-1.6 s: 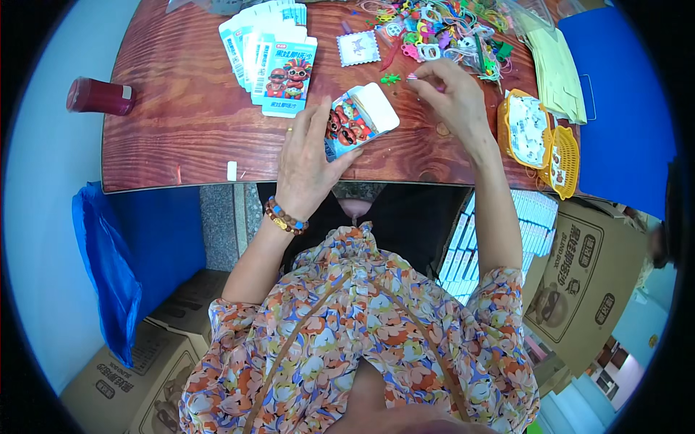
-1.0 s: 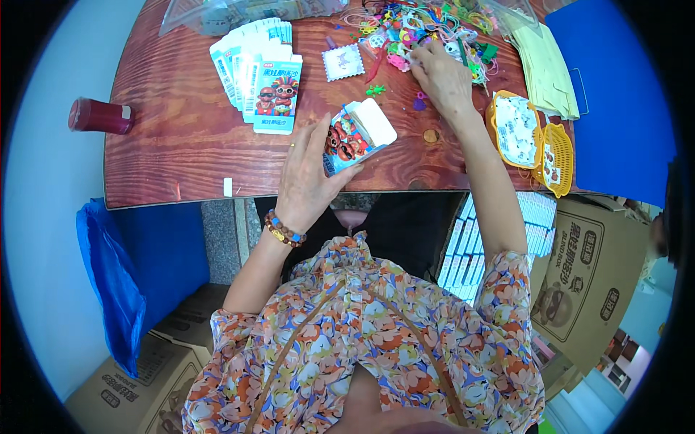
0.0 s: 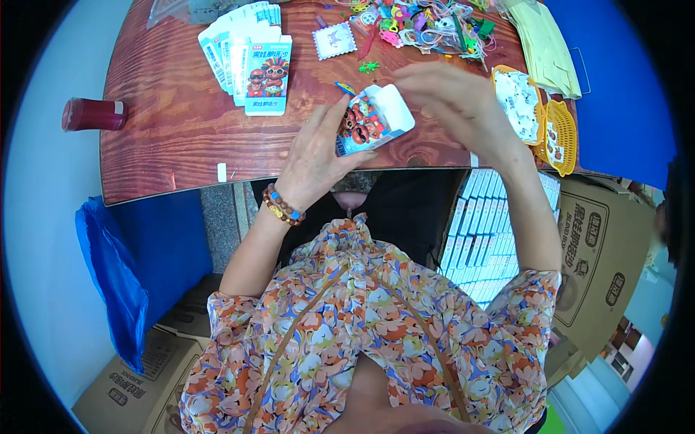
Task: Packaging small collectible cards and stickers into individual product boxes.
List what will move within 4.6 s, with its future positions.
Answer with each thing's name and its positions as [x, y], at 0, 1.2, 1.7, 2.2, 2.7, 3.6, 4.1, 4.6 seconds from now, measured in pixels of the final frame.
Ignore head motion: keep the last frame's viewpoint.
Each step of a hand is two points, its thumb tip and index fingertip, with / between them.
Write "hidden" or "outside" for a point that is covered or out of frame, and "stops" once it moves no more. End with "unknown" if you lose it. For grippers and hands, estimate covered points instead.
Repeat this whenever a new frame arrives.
blue cartoon product box: [370, 119] [438, 126] [444, 123] [434, 114] [431, 113] [432, 127] [416, 121] [425, 115]
small white packet: hidden [497, 111] [466, 105] hidden hidden hidden hidden hidden
left hand: [367, 154]/[346, 95] [420, 153]/[420, 100] [431, 152]/[428, 97] [430, 144]/[418, 87] [421, 145]/[412, 87] [422, 157]/[416, 97] [410, 151]/[396, 93] [419, 146]/[400, 89]
right hand: [420, 102]/[403, 88] [510, 106]/[508, 109] [478, 112]/[470, 111] [506, 103]/[507, 84] [500, 112]/[497, 94] [562, 127]/[558, 126] [452, 127]/[448, 99] [429, 140]/[437, 114]

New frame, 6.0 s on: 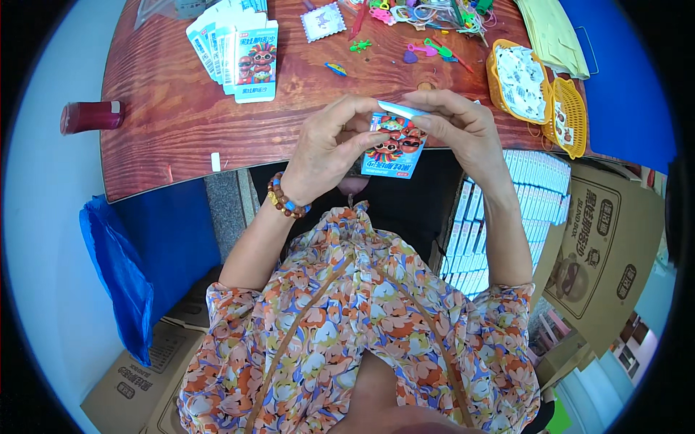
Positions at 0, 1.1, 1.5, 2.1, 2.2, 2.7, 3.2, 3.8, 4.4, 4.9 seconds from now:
blue cartoon product box: [395, 141] [387, 154] [388, 159] [387, 161] [386, 163] [388, 155] [394, 156] [421, 192] [500, 226] hidden
left hand: [380, 135]/[378, 107] [383, 142]/[373, 108] [383, 145]/[379, 111] [384, 149]/[381, 111] [383, 151]/[378, 114] [379, 143]/[378, 109] [384, 148]/[392, 117] [409, 181]/[419, 158] [366, 156]/[373, 124] [273, 74]/[226, 44]
right hand: [420, 116]/[408, 105] [414, 131]/[401, 117] [412, 141]/[403, 126] [407, 148]/[403, 135] [407, 149]/[406, 135] [410, 158]/[408, 126] [432, 146]/[437, 100] [432, 191]/[432, 164] [497, 224]/[500, 218] [528, 213]/[536, 203]

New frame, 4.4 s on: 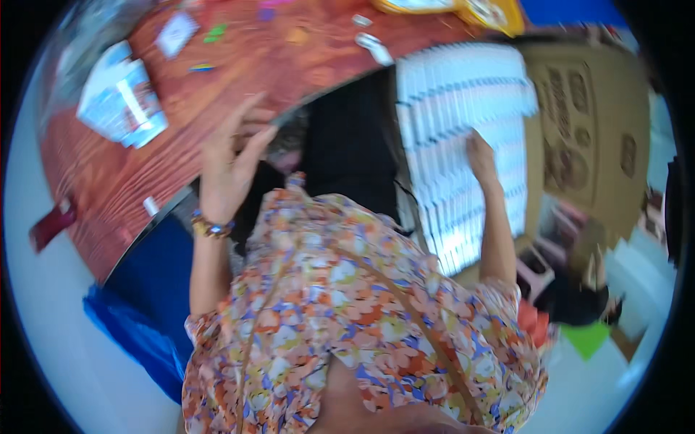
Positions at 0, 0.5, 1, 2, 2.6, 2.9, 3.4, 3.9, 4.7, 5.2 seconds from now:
blue cartoon product box: [139, 103] [148, 93] [142, 108] [246, 88] [250, 106] [258, 120] [267, 131] [274, 132] [288, 139] [292, 141]
left hand: [275, 128]/[269, 95] [174, 96]/[122, 96] [172, 112]/[108, 113] [274, 107]/[228, 80] [251, 125]/[221, 89] [258, 131]/[237, 90] [271, 137]/[249, 93] [278, 138]/[247, 95] [287, 143]/[270, 94] [286, 143]/[275, 104]
right hand: [469, 140]/[470, 133] [495, 118]/[501, 105] [305, 59]/[288, 37] [274, 82]/[265, 62] [280, 80]/[265, 65] [281, 88]/[267, 75] [286, 74]/[273, 74] [296, 88]/[279, 86] [319, 111]/[300, 95] [317, 107]/[302, 97]

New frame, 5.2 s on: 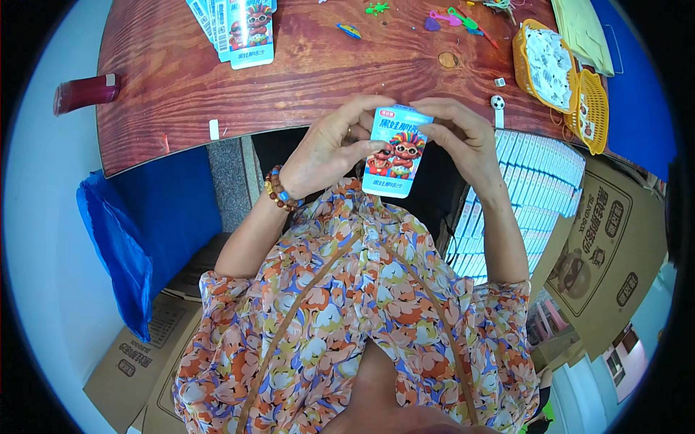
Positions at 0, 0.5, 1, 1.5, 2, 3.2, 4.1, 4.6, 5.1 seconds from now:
blue cartoon product box: [396, 151] [360, 82] [311, 80] [339, 53] [354, 63] [344, 63] [349, 66] [358, 60] [387, 58]
white card with scalloped purple edge: outside outside outside [386, 22] [370, 46] hidden hidden hidden hidden
small green plastic toy: [377, 9] [377, 9] [377, 9] [377, 9] [377, 9] [362, 54] hidden hidden hidden
left hand: [382, 146]/[390, 106] [380, 113]/[318, 34] [339, 104]/[283, 56] [340, 87]/[303, 33] [352, 94]/[328, 32] [342, 96]/[315, 37] [349, 101]/[317, 41] [359, 95]/[326, 34] [383, 94]/[359, 28]
right hand: [425, 129]/[417, 114] [388, 64]/[367, 58] outside [418, 23]/[418, 15] [390, 57]/[395, 43] [371, 56]/[369, 38] outside outside [411, 64]/[404, 55]

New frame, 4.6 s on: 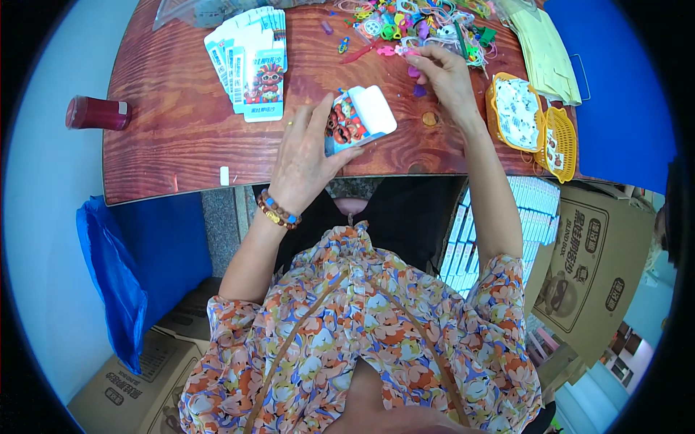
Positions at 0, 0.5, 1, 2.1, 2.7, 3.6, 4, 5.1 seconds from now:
blue cartoon product box: [356, 120] [380, 119] [407, 132] [414, 144] [419, 142] [407, 128] [413, 137] [410, 140]
left hand: [356, 151]/[331, 96] [376, 150]/[359, 92] [394, 163]/[387, 102] [400, 172]/[401, 112] [405, 169]/[407, 110] [404, 155]/[393, 101] [408, 167]/[401, 105] [407, 169]/[394, 107]
right hand: [411, 59]/[408, 57] [401, 124]/[395, 116] [508, 106]/[514, 99] [523, 102]/[519, 102] [532, 107]/[530, 101] [552, 131]/[554, 125] [543, 137]/[545, 138] [551, 136]/[552, 141]

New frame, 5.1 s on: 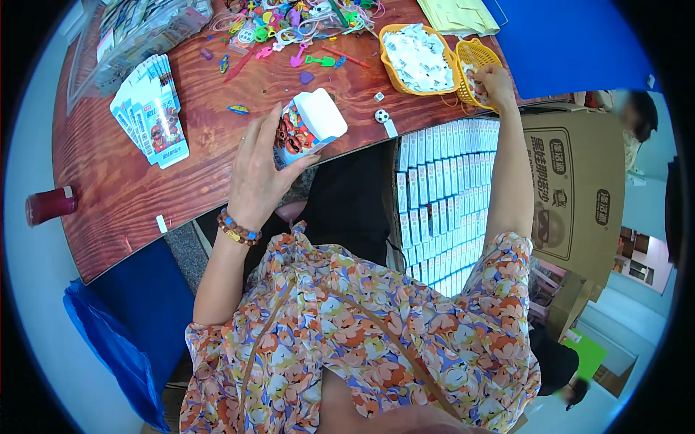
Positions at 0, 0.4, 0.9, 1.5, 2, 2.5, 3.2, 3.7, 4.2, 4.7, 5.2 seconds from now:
blue cartoon product box: [306, 129] [314, 127] [297, 126] [290, 125] [289, 127] [291, 155] [298, 176] [299, 183] [301, 192] [312, 196] [320, 189]
cartoon character sticker: [474, 78] [468, 56] [401, 72] [278, 124] hidden hidden hidden hidden hidden hidden hidden
left hand: [315, 159]/[279, 105] [312, 160]/[281, 107] [304, 157]/[268, 107] [307, 157]/[256, 101] [299, 159]/[257, 115] [279, 167]/[264, 135] [288, 178]/[279, 152] [294, 180]/[272, 151] [301, 186]/[284, 154] [304, 190]/[299, 160] [310, 187]/[309, 160]
right hand: [476, 73]/[479, 77] [473, 59]/[473, 61] [323, 109]/[315, 99] [312, 163]/[305, 145] [297, 148]/[296, 123] [314, 140]/[305, 128] [311, 143]/[300, 140] [314, 157]/[302, 148] [318, 168]/[307, 157] [326, 178]/[313, 161] [342, 175]/[330, 163]

